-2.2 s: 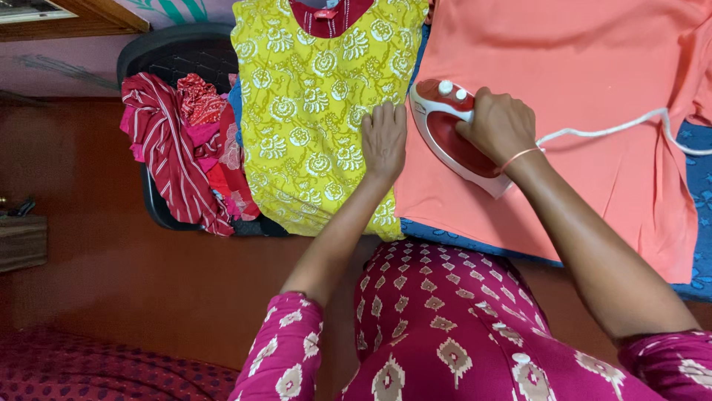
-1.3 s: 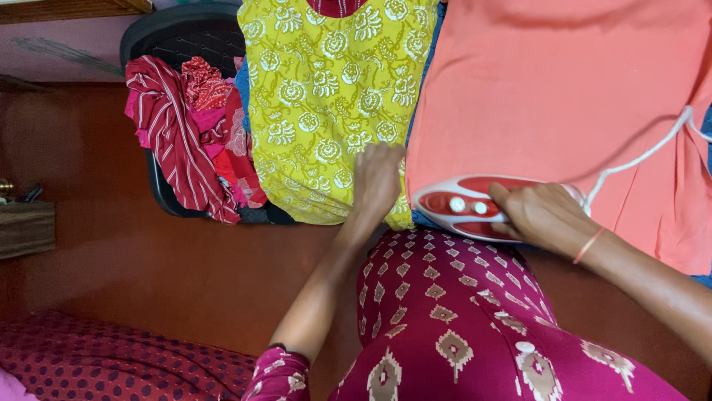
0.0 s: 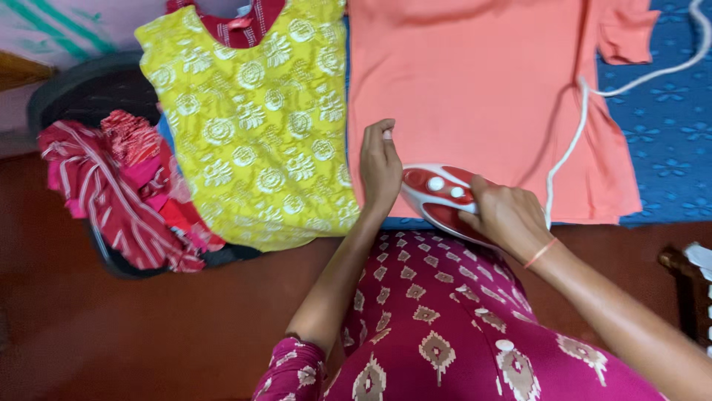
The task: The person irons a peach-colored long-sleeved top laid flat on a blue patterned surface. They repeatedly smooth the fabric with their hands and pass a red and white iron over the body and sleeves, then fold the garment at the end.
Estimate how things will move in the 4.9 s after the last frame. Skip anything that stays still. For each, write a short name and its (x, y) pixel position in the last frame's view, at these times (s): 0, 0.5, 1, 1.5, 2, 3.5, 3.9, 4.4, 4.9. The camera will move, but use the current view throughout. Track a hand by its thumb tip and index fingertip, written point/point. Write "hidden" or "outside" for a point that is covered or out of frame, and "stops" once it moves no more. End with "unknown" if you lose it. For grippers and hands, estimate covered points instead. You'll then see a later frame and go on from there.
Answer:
red and white iron: (458, 204) (621, 199) (612, 177) (639, 146) outside outside stops
left hand: (388, 136)/(392, 127) (451, 158)/(435, 127) (437, 148)/(416, 122) (416, 142)/(390, 125) (420, 148)/(401, 131) (392, 183)/(383, 178) (376, 185)/(371, 191) (376, 195)/(380, 187) (374, 198)/(369, 201)
right hand: (463, 215)/(483, 196) (622, 202)/(662, 200) (618, 177)/(653, 167) (646, 142)/(683, 132) outside (658, 183)/(671, 187) (653, 194)/(660, 195) (614, 202)/(629, 200) (615, 198)/(624, 205)

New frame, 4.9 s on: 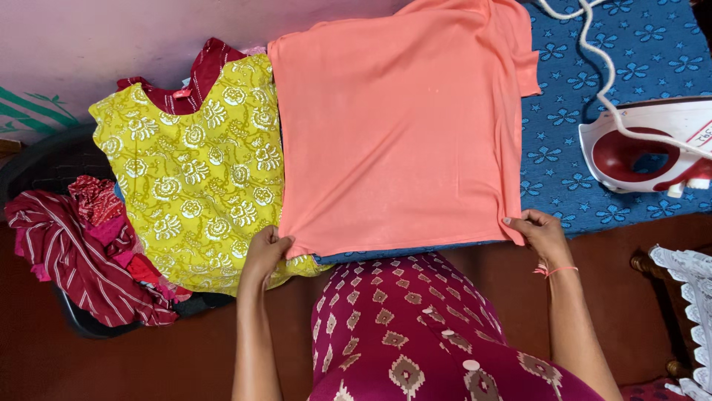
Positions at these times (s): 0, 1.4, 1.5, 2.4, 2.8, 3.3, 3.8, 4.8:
red and white iron: (650, 146) (650, 146) (650, 146) (650, 146) (650, 146) (650, 146) (650, 146) (529, 236)
peach long-sleeved top: (403, 131) (402, 149) (403, 145) (399, 143) (392, 141) (399, 138) stops
left hand: (291, 237)/(287, 241) (275, 272)/(265, 267) (270, 263)/(259, 257) (516, 193)/(490, 182) (488, 186)/(479, 177) (492, 188)/(491, 172) (522, 195)/(529, 184) (433, 168)/(425, 143)
right hand: (507, 218)/(515, 224) (528, 251)/(536, 249) (527, 244)/(535, 245) (498, 223)/(506, 224) (512, 195)/(519, 178) (527, 141)/(534, 124) (591, 205)/(620, 204) (533, 231)/(558, 223)

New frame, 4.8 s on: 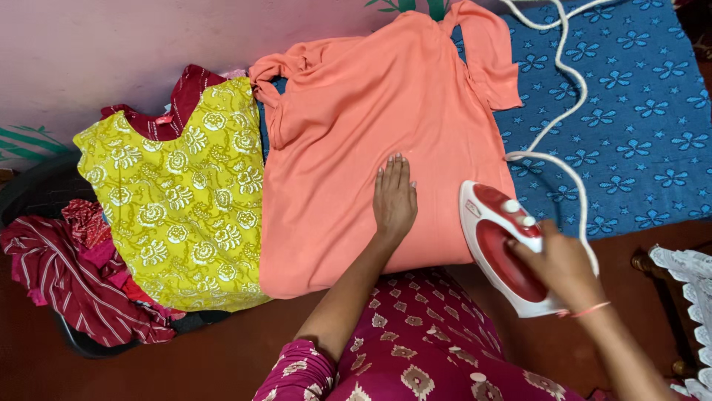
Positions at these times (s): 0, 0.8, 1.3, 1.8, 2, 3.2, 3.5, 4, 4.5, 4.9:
red and white iron: (512, 247) (495, 245) (464, 133) (483, 207) (472, 160) (449, 110) (460, 191) (436, 161) (431, 234) (454, 204)
left hand: (413, 185)/(404, 161) (372, 174)/(356, 152) (369, 175)/(353, 152) (369, 174)/(352, 151) (367, 175)/(351, 152) (368, 107)/(358, 98) (362, 102)/(354, 100) (355, 115)/(347, 108) (339, 211)/(333, 198) (340, 212)/(334, 200)
right hand: (513, 244)/(538, 233) (503, 248)/(524, 232) (471, 125)/(493, 117) (485, 199)/(512, 187) (475, 148)/(497, 142) (452, 101)/(471, 92) (463, 190)/(483, 171) (439, 152)/(456, 135) (439, 232)/(451, 208) (459, 199)/(482, 185)

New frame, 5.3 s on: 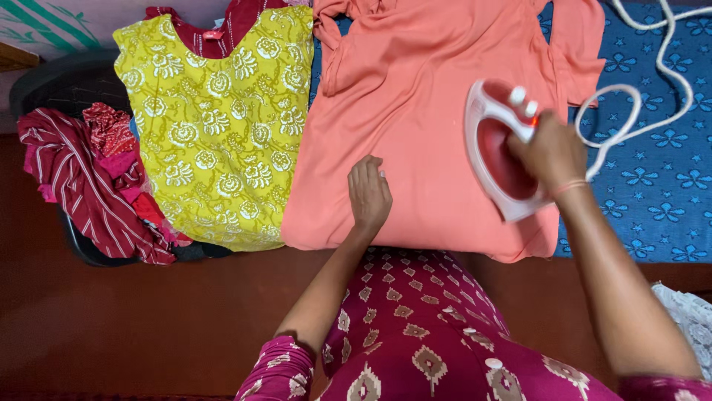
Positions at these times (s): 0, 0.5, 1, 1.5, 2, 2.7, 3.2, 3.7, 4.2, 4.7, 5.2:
red and white iron: (508, 148) (462, 198) (526, 167) (552, 107) (590, 160) (699, 129) (641, 162) stops
peach long-sleeved top: (434, 120) (434, 120) (434, 120) (434, 120) (434, 120) (434, 120) (444, 120) (450, 147) (446, 157) (443, 159) (441, 147)
left hand: (381, 174)/(380, 161) (380, 173)/(379, 160) (444, 184)/(448, 162) (488, 185)/(485, 156) (488, 185)/(485, 156) (381, 148)/(374, 129) (336, 114)/(318, 89) (342, 96)/(333, 96) (339, 97)/(340, 97) (326, 113)/(322, 108) (323, 123)/(316, 113)
right hand: (511, 141)/(537, 129) (470, 197)/(487, 176) (529, 161)/(557, 146) (560, 94)/(586, 81) (591, 148)/(620, 136) (710, 137)/outside (632, 186)/(646, 189) (554, 131)/(575, 131) (541, 121)/(558, 126) (541, 110)/(558, 109) (540, 101)/(562, 92)

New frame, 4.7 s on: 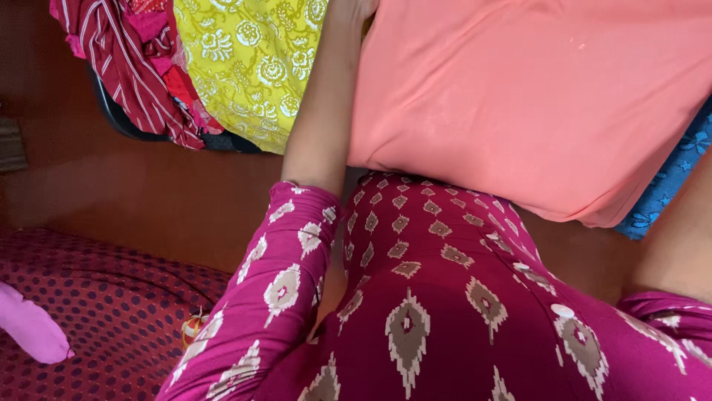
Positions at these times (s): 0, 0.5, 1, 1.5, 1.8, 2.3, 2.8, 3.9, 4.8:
red and white iron: outside outside outside outside outside outside outside outside (699, 147)
peach long-sleeved top: (523, 89) (531, 68) (545, 67) (545, 67) (545, 68) (549, 50) (545, 52) (546, 17) (546, 17)
left hand: (390, 8)/(386, 1) (386, 17)/(381, 1) (481, 19)/outside (490, 94)/(494, 51) (463, 88)/(461, 49) (411, 92)/(400, 60) (410, 91)/(398, 60) (407, 93)/(395, 64) (401, 78)/(390, 54)
right hand: (675, 41)/(700, 43) (680, 25)/outside unknown

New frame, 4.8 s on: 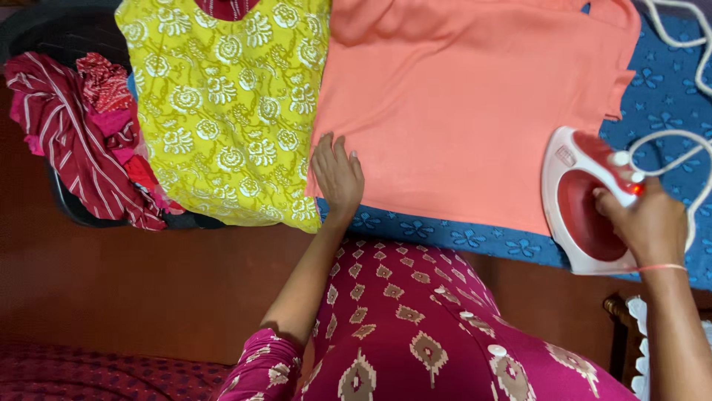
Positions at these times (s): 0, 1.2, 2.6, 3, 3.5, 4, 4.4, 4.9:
red and white iron: (593, 200) (384, 141) (504, 178) (591, 202) (543, 91) (501, 138) (430, 82) (450, 118)
left hand: (353, 153)/(341, 135) (314, 137)/(308, 139) (392, 133)/(378, 105) (394, 133)/(378, 104) (395, 133)/(377, 104) (392, 130)/(375, 103) (385, 128)/(368, 106) (405, 166)/(391, 137)
right hand: (595, 195)/(630, 197) (393, 148)/(411, 128) (502, 181)/(536, 174) (588, 199)/(615, 207) (540, 81)/(572, 75) (493, 138)/(521, 121) (425, 79)/(443, 62) (445, 119)/(464, 101)

